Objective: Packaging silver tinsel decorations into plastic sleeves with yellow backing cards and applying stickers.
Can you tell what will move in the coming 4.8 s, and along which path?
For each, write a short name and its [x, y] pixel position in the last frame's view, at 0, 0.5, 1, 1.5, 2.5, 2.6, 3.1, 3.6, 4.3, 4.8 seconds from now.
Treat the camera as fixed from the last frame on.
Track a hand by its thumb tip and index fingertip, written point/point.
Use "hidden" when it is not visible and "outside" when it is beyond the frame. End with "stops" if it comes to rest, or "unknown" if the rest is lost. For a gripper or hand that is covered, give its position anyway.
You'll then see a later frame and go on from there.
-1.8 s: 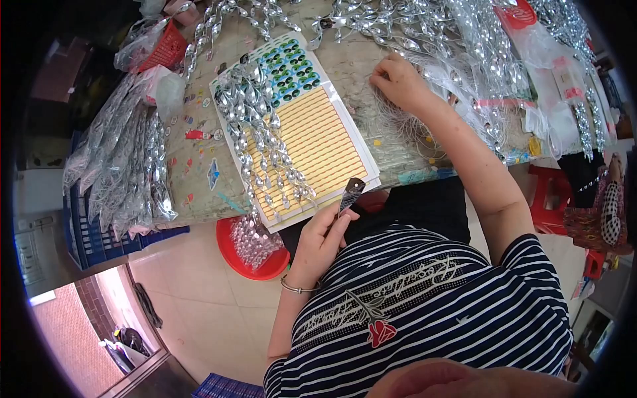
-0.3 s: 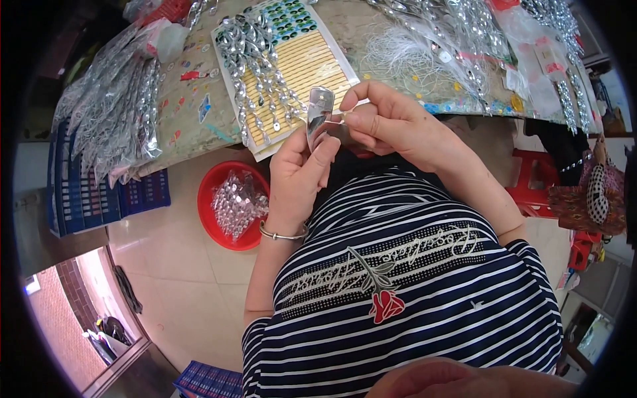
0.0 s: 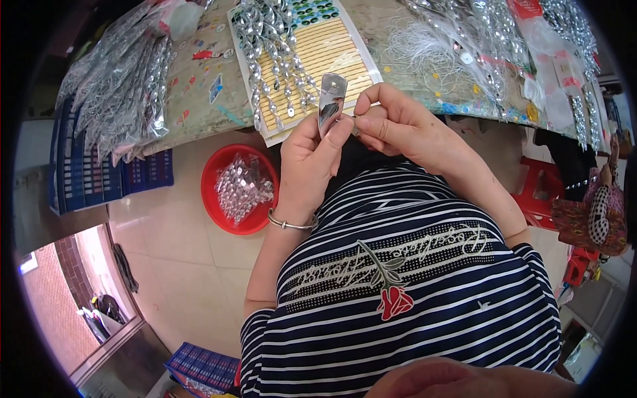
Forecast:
silver spiral ornament: [328, 109] [335, 94] [353, 86] [364, 96] hidden hidden hidden hidden hidden hidden
thin white string: [349, 117] [370, 106] [373, 89] [378, 83] [387, 96] [384, 96] [367, 98] [351, 114] [346, 115] [373, 106]
left hand: [344, 122]/[349, 121] [345, 107]/[351, 106] [349, 103]/[354, 88] [365, 117]/[359, 86] [366, 143]/[369, 106] [367, 147]/[373, 111] [361, 125]/[366, 117] [277, 133]/[285, 131] [339, 126]/[344, 129] [356, 124]/[362, 123]
right hand: [359, 121]/[356, 117] [383, 112]/[379, 114] [388, 94]/[387, 93] [387, 92]/[386, 95] [382, 103]/[382, 100] [380, 101]/[379, 102] [362, 105]/[359, 106] [416, 100]/[416, 103] [364, 108]/[367, 104] [392, 81]/[387, 85]

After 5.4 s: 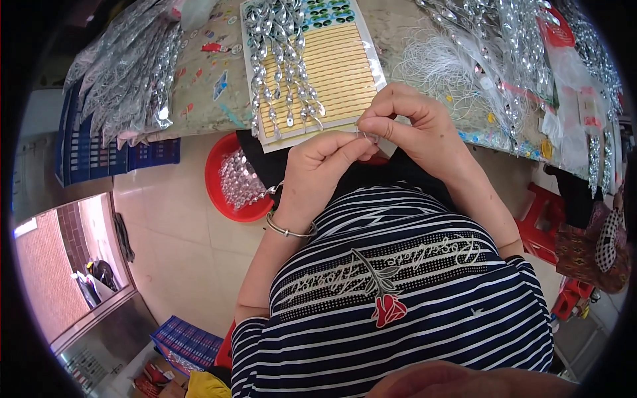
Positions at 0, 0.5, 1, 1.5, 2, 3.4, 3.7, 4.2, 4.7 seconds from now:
thin white string: [366, 136] [363, 135] [361, 123] [370, 130] [383, 122] [359, 137] [360, 128] [357, 133] [359, 133]
left hand: [360, 145]/[368, 141] [360, 144]/[369, 139] [349, 134]/[354, 127] [359, 141]/[363, 134] [358, 142]/[359, 135] [358, 143]/[360, 146] [352, 141]/[354, 138] stops
right hand: [368, 126]/[365, 124] [365, 125]/[364, 127] [381, 112]/[369, 120] [382, 127]/[378, 119] [409, 110]/[398, 124] [361, 126]/[362, 128] [376, 123]/[374, 120] [374, 139]/[370, 130] [371, 138]/[373, 136]

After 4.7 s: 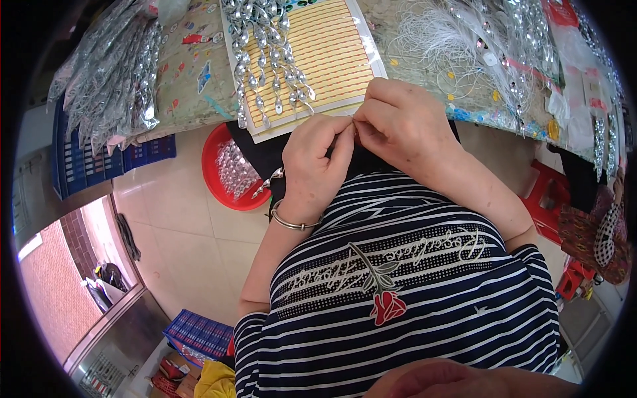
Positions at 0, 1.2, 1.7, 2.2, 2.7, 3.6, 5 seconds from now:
silver spiral ornament: [273, 177] [273, 182] [272, 180] [350, 159] [254, 85] [224, 65] [224, 65]
thin white string: [353, 118] [352, 119] [373, 117] [377, 114] hidden hidden hidden
left hand: [348, 129]/[348, 125] [352, 130]/[355, 127] [358, 135]/[364, 128] [352, 173]/[358, 151] [260, 111]/[261, 94] [256, 36]/[245, 16] [336, 129]/[347, 120]
right hand: [367, 123]/[369, 121] [362, 117]/[359, 118] [386, 75]/[378, 84] [424, 19]/[417, 26] outside/[378, 3] unknown

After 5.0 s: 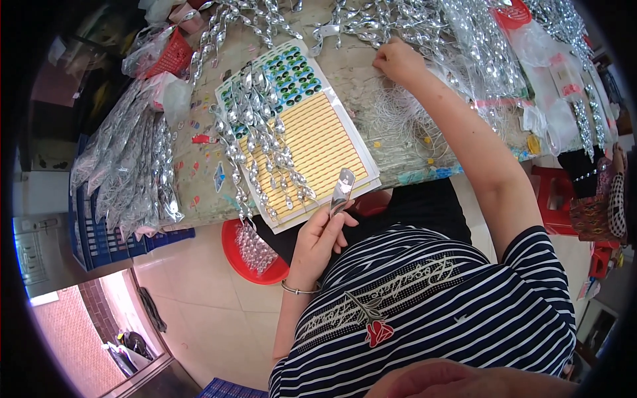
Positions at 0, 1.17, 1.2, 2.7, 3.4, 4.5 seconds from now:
silver spiral ornament: [338, 199] [317, 186] [317, 187] [320, 189] [321, 189] [327, 191]
thin white string: hidden [333, 206] [333, 207] [331, 169] [326, 181] [332, 178]
left hand: [339, 215]/[348, 204] [325, 206]/[319, 179] [324, 206]/[318, 180] [335, 207]/[317, 175] [336, 210]/[320, 180] [335, 209]/[326, 180]
right hand: [375, 63]/[381, 62] [343, 190]/[336, 183] [343, 189]/[337, 184] [342, 174]/[345, 170] [340, 183]/[342, 178] [338, 181]/[337, 171]

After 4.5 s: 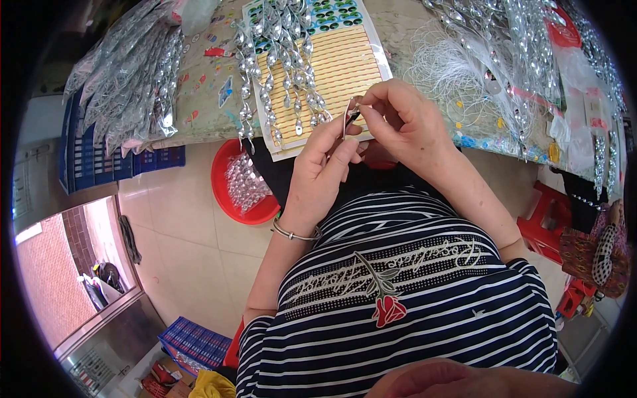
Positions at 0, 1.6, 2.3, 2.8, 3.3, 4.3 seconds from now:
silver spiral ornament: [347, 121] [281, 229] [274, 225] [278, 219] [279, 216] [283, 214]
thin white string: [359, 105] hidden [402, 154] [377, 131] [389, 124] [387, 149]
left hand: [352, 143]/[348, 111] [371, 167]/[374, 145] [345, 181]/[349, 181] [370, 149]/[379, 144] [365, 152]/[373, 151] [377, 165]/[386, 161]
right hand: [365, 111]/[367, 99] [361, 141]/[361, 146] [460, 129]/[456, 130] [389, 130]/[384, 125] [410, 104]/[404, 103] [384, 129]/[381, 132]

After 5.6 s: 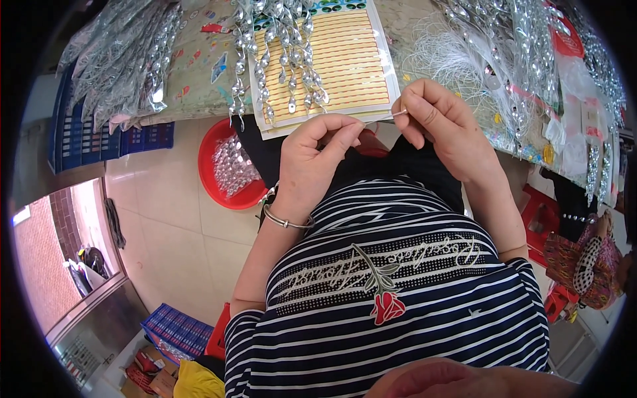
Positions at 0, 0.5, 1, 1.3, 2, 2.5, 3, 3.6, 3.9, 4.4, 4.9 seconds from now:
silver spiral ornament: [270, 192] [269, 196] [270, 198] [271, 193] [270, 194] [274, 187] [271, 194] [269, 189] [265, 193] [265, 191] [327, 159]
thin white string: [388, 115] [357, 117] [363, 120] [366, 122] [352, 118] [354, 118] [355, 117] [359, 122] [363, 124] [370, 128] hidden
left hand: [356, 129]/[355, 125] [351, 127]/[356, 120] [352, 123]/[356, 120] [358, 130]/[360, 131] [350, 128]/[351, 125] [351, 130]/[352, 127] [350, 128]/[355, 126] [359, 132]/[360, 128] [358, 135]/[362, 131] [359, 139]/[364, 138] [329, 173]/[336, 158]
right hand: [408, 97]/[400, 115] [369, 127]/[370, 120] [374, 124]/[377, 115] [370, 113]/[372, 114] [368, 127]/[366, 118] [368, 124]/[367, 114] [366, 121]/[365, 119] [368, 122]/[366, 123] [377, 105]/[369, 112] [382, 75]/[382, 91] outside/[412, 6]

